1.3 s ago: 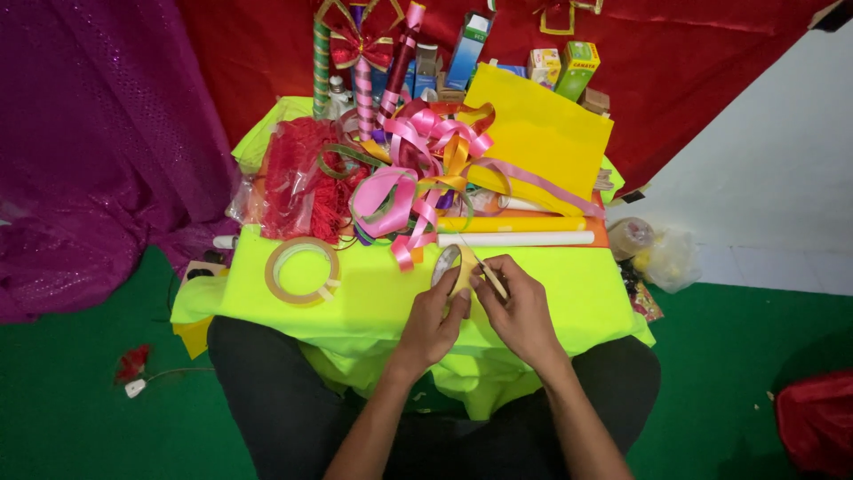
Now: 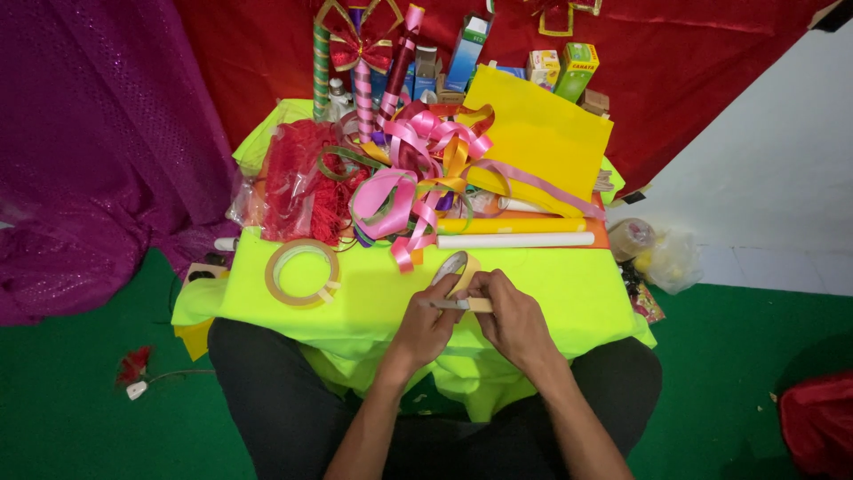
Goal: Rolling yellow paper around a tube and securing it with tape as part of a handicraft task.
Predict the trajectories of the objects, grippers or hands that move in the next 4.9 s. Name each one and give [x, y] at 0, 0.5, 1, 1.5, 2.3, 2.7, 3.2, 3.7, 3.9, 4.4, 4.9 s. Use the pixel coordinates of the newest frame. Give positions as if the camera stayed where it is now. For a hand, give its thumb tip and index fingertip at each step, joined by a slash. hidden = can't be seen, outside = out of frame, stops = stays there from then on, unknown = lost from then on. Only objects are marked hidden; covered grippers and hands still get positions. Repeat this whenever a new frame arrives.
yellowish masking tape roll: [454, 275] [455, 276] [452, 279] [452, 273] [448, 271] [446, 271] [444, 279] [466, 315] [468, 316] [475, 313] [480, 303]
cream utility knife with black end: [477, 305] [474, 307] [479, 319] [502, 311] [490, 293] [496, 286] [529, 283] stops
left hand: [460, 295]/[469, 308] [460, 294]/[476, 294] [436, 285]/[462, 265] [433, 281]/[459, 269] [452, 282]/[464, 304] [449, 279]/[463, 299] [450, 281]/[449, 304] [463, 284]/[457, 311] [463, 282]/[457, 310] [456, 292]/[464, 291] [459, 287]/[467, 278]
right hand: [478, 296]/[472, 286] [477, 299]/[469, 289] [476, 338]/[480, 295] [510, 323]/[512, 301] [489, 297]/[489, 283] [497, 294]/[499, 281] [504, 288]/[504, 277] [472, 296]/[470, 301] [470, 298]/[469, 301] [392, 259]/[377, 258] [334, 263]/[334, 271]

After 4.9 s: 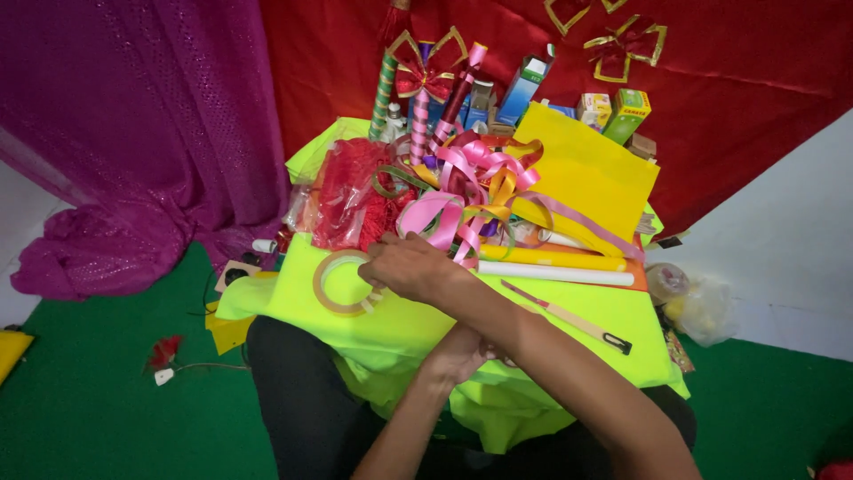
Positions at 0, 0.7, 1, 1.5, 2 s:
yellowish masking tape roll: [522, 333] [531, 320] [519, 310] [495, 290] [497, 297]
left hand: [501, 315]/[508, 308] [499, 311]/[514, 311] [502, 314]/[518, 317] [509, 316]/[514, 329] [512, 318]/[513, 331]
right hand: [385, 277]/[385, 285] [381, 274]/[381, 279] [382, 268]/[379, 262] [513, 312]/[509, 292] [519, 315]/[515, 303]

